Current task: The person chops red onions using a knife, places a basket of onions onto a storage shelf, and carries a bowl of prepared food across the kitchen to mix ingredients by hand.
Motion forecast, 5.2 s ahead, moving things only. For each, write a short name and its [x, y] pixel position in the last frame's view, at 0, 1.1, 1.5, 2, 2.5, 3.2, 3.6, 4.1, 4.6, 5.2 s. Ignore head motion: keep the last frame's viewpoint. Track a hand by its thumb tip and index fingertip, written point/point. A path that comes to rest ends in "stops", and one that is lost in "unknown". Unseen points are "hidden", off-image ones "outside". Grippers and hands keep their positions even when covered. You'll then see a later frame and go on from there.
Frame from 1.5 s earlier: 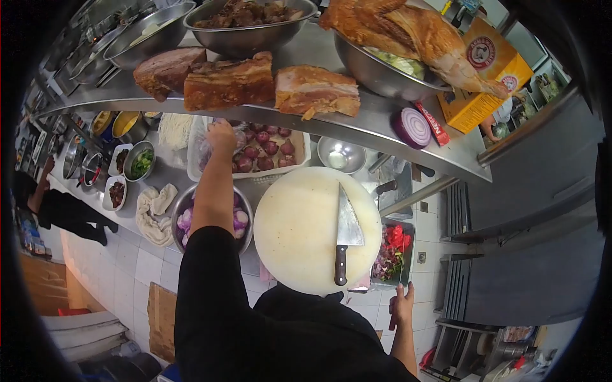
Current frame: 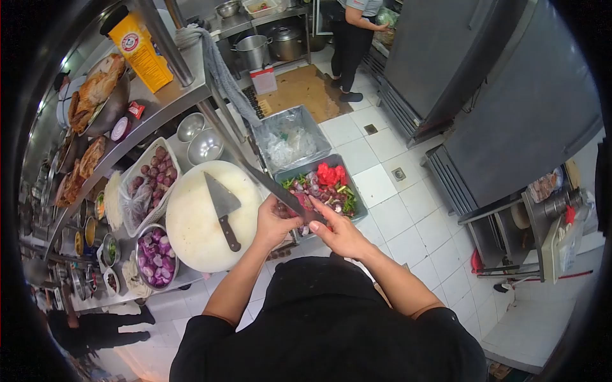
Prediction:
red onion: [285, 208] [293, 202] [288, 205] [299, 205] [296, 198] [283, 194] [286, 196] [286, 203] [290, 208] [289, 200]
red-handled chef's knife: [282, 194] [313, 198] [293, 207] [291, 193] [308, 186] [305, 187] [291, 205] [279, 190] [307, 173] [281, 203]
left hand: [305, 217]/[295, 195] [273, 188]/[295, 189] [277, 184]/[291, 189] [281, 189]/[295, 193] [301, 192]/[299, 191] [275, 187]/[285, 187] [274, 188]/[287, 192] [280, 187]/[289, 194] [286, 198]/[296, 190] [283, 195]/[289, 192]
right hand: [312, 225]/[316, 197] [320, 205]/[319, 196] [309, 227]/[321, 203] [302, 210]/[308, 197] [316, 194]/[310, 202] [315, 198]/[311, 206] [298, 214]/[305, 196] [298, 215]/[298, 192] [319, 187]/[313, 179] [299, 219]/[303, 187]

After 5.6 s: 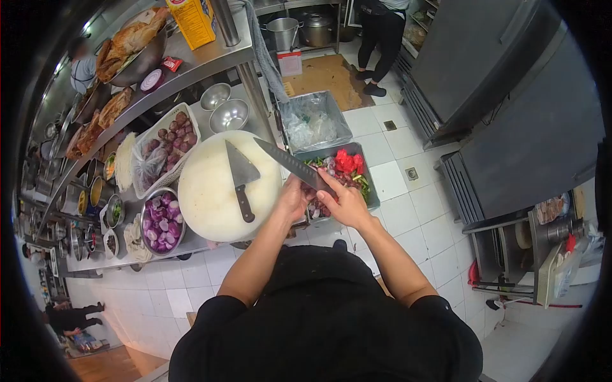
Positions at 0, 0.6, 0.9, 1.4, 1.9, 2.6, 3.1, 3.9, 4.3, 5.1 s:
red onion: [309, 183] [310, 172] [309, 176] [311, 173] [310, 182] [312, 179] [311, 173] [314, 171] [308, 177] [303, 175]
red-handled chef's knife: [302, 171] [299, 174] [315, 157] [300, 176] [308, 167] [314, 153] [299, 170] [297, 170] [303, 158] [317, 165]
right hand: [319, 197]/[323, 168] [316, 194]/[319, 166] [329, 181]/[330, 163] [319, 195]/[326, 164] [325, 188]/[327, 165] [331, 175]/[328, 160] [320, 192]/[326, 164] [320, 192]/[323, 163] [326, 182]/[322, 165] [325, 171]/[329, 152]

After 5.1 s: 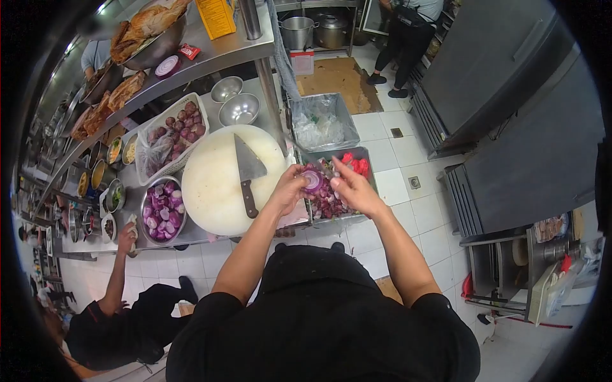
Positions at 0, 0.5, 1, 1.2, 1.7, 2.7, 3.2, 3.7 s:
red onion: [311, 180] [310, 180] [303, 186] [272, 184] hidden hidden hidden hidden
red-handled chef's knife: [325, 170] [298, 165] [345, 170] [345, 158] [333, 183] [223, 173] [214, 183] [217, 186]
steel bowl of peeled onions: [164, 210] [164, 210] [164, 210] [164, 210] [164, 210] [165, 214] [191, 283] [243, 336]
left hand: [307, 180]/[312, 166] [305, 178]/[313, 166] [298, 188]/[306, 163] [269, 188]/[274, 169] [171, 216]/[156, 213] [169, 239]/[173, 235] [210, 309]/[207, 304] [265, 357]/[263, 350]
right hand: [334, 178]/[338, 159] [327, 190]/[321, 170] [342, 168]/[338, 155] [339, 168]/[343, 157] [326, 196]/[330, 180] [218, 204]/[207, 175] [202, 238]/[201, 233] [182, 259]/[183, 250]

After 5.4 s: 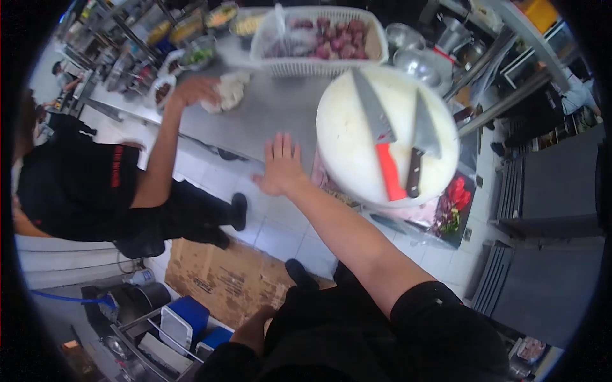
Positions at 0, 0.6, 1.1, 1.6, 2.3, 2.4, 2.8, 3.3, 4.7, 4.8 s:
red-handled chef's knife: [380, 132] [380, 132] [380, 132] [380, 132] [380, 132] [380, 132] [380, 132] [386, 135] [369, 123] [369, 123]
empty steel bowl: [419, 68] [419, 68] [419, 68] [419, 68] [390, 39] [334, 28] [216, 104] [228, 80] stops
small empty steel bowl: [404, 39] [404, 39] hidden hidden hidden [336, 32] [219, 100] [229, 77] stops
off-white cloth: [228, 91] [228, 91] [228, 91] [228, 91] [228, 91] [228, 91] [228, 91] [228, 91] [352, 105] [373, 114]
left hand: [279, 314]/[275, 314] [303, 166]/[301, 154] [422, 47]/[421, 38] [475, 76]/[479, 65] [354, 20]/[353, 7] [313, 17]/[307, 11] [206, 114]/[204, 115] [260, 109]/[249, 93] [312, 93]/[345, 83] [320, 88]/[355, 81]
right hand: [257, 167]/[270, 141] [419, 178]/[436, 156] [421, 161]/[433, 159] [429, 154]/[440, 157] [425, 159]/[434, 155] [426, 160]/[435, 156] [412, 164]/[430, 157] [400, 182]/[411, 156] [411, 176]/[391, 168] [416, 177]/[395, 178]

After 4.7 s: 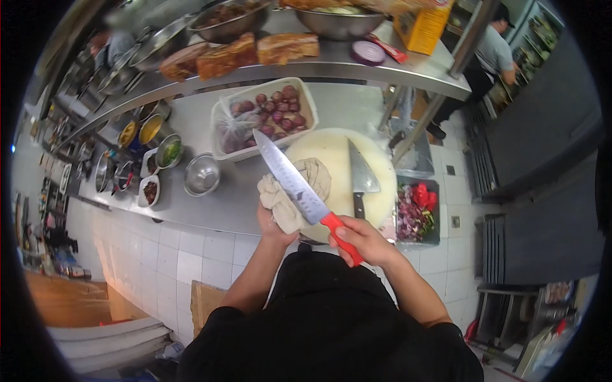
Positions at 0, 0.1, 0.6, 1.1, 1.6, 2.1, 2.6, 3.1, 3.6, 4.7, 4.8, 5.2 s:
red-handled chef's knife: [306, 199] [307, 197] [444, 228] [405, 232] [412, 186] [410, 199] [408, 212] stops
wide knife with dark handle: [361, 178] [361, 178] [361, 178] [361, 178] [361, 178] [339, 165] [335, 180] [363, 192] [380, 205] [386, 181] [378, 176] [356, 173]
off-white cloth: [290, 194] [302, 197] [242, 191] [252, 195] [252, 189] [270, 162] [302, 174] [322, 190] [340, 207] [345, 201] [347, 196] [359, 190]
left hand: [263, 190]/[282, 175] [266, 188]/[287, 175] [240, 186]/[228, 180] [266, 204]/[248, 193] [262, 200]/[249, 188] [272, 168]/[270, 158] [300, 161]/[328, 160] [328, 191]/[325, 176] [341, 214]/[331, 184] [345, 178]/[350, 178] [338, 170]/[354, 168] [330, 159]/[358, 159]
right hand: [337, 231]/[327, 226] [344, 228]/[333, 230] [455, 254]/[446, 252] [414, 256]/[414, 253] [406, 186]/[415, 183] [336, 194]/[345, 177] [357, 216]/[347, 208] [390, 227]/[378, 212] [397, 238]/[389, 226] [399, 217]/[390, 208] [393, 214]/[384, 206] [376, 209]/[371, 215]

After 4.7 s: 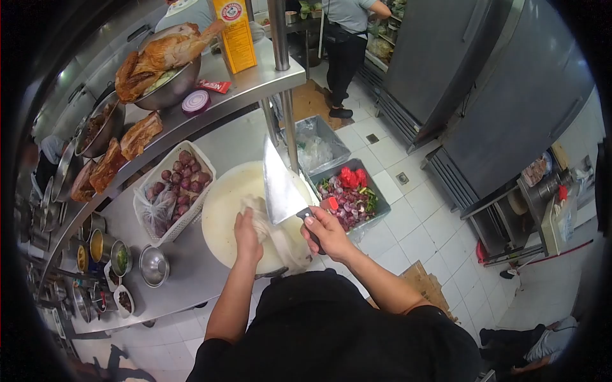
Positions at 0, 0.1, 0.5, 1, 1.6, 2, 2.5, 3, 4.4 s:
wide knife with dark handle: [284, 193] [274, 193] [254, 201] [312, 240] [323, 166] [312, 156] [298, 144] hidden hidden
off-white cloth: [268, 227] [264, 223] [266, 214] [240, 220] [249, 234] [263, 237] stops
left hand: [252, 209]/[258, 206] [239, 207]/[253, 197] [222, 204]/[246, 190] [217, 203]/[216, 192] [244, 233]/[232, 223] [247, 193]/[238, 176] [296, 149]/[289, 141] [278, 138]/[274, 132] [143, 219]/[142, 219]
right hand: [307, 218]/[298, 214] [299, 219]/[291, 216] [281, 223]/[283, 230] [348, 244]/[345, 247] [336, 170]/[338, 172] [320, 153]/[324, 159] [294, 141]/[309, 150] [285, 145]/[293, 154] [218, 162]/[222, 155]

